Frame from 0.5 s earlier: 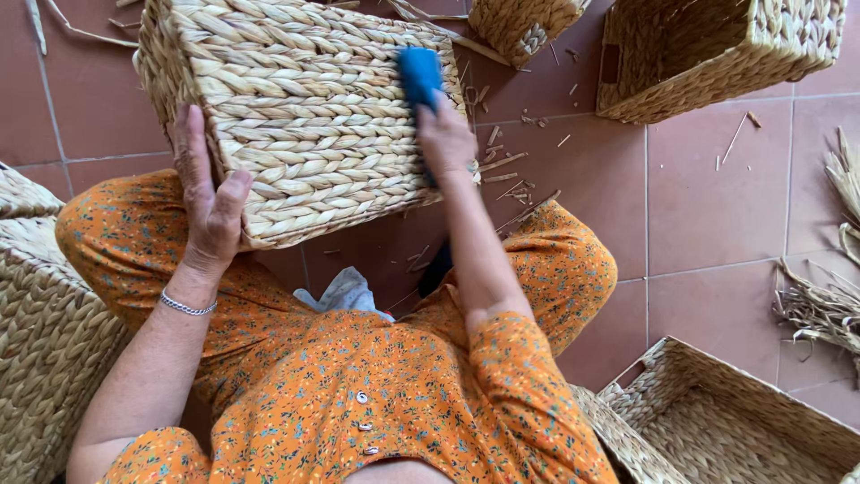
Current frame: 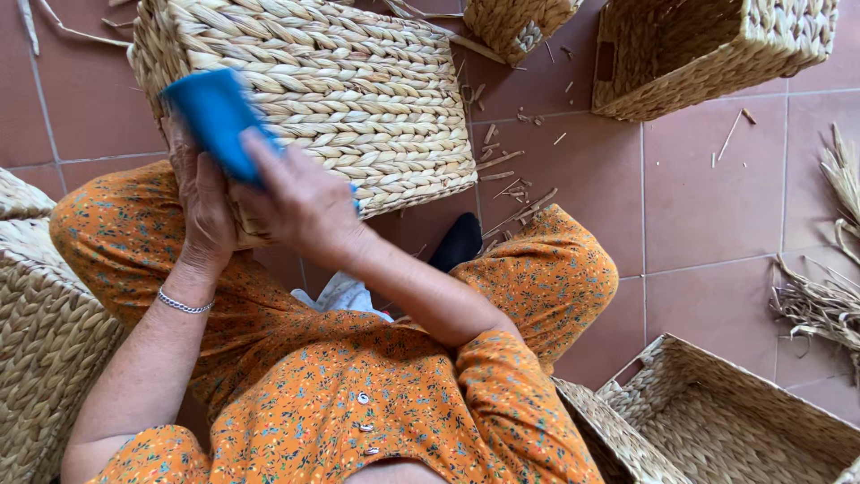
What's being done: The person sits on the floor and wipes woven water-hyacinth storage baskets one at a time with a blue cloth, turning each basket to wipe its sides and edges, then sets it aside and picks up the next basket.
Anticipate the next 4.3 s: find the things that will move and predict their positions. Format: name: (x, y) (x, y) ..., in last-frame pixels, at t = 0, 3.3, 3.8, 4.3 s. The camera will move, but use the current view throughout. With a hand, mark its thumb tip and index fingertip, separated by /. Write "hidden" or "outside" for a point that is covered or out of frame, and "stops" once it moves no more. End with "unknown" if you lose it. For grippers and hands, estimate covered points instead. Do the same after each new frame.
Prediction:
blue cloth: (222, 121) (75, 217) (81, 219) (215, 207)
rectangular woven basket: (316, 108) (50, 353) (50, 350) hidden
right hand: (268, 182)/(276, 135) (29, 207)/(31, 191) (21, 208)/(15, 189) (173, 185)/(193, 94)

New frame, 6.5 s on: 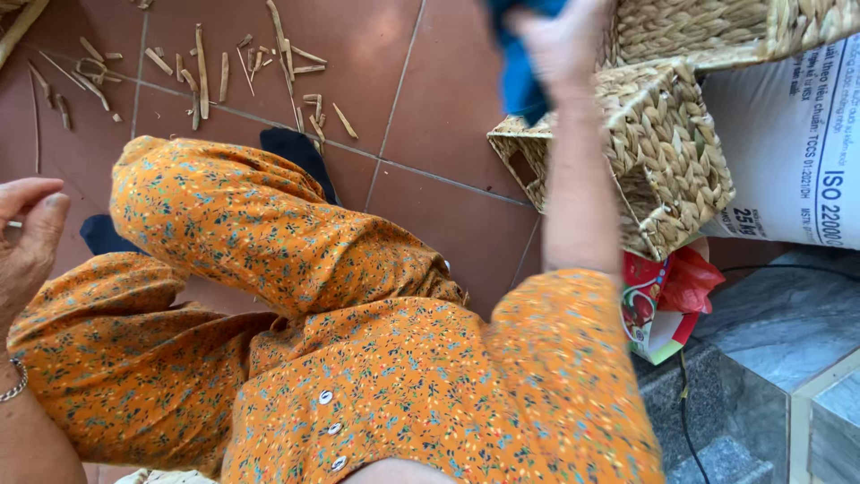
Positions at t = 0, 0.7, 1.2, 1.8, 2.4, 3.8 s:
blue cloth: (521, 60) (501, 0) outside outside outside outside
rectangular woven basket: (719, 27) (719, 27) (719, 27) outside outside outside
left hand: (60, 204)/(55, 198) (80, 227)/(70, 222) (74, 203)/(66, 199) outside outside outside
right hand: (516, 17)/outside outside outside outside outside outside

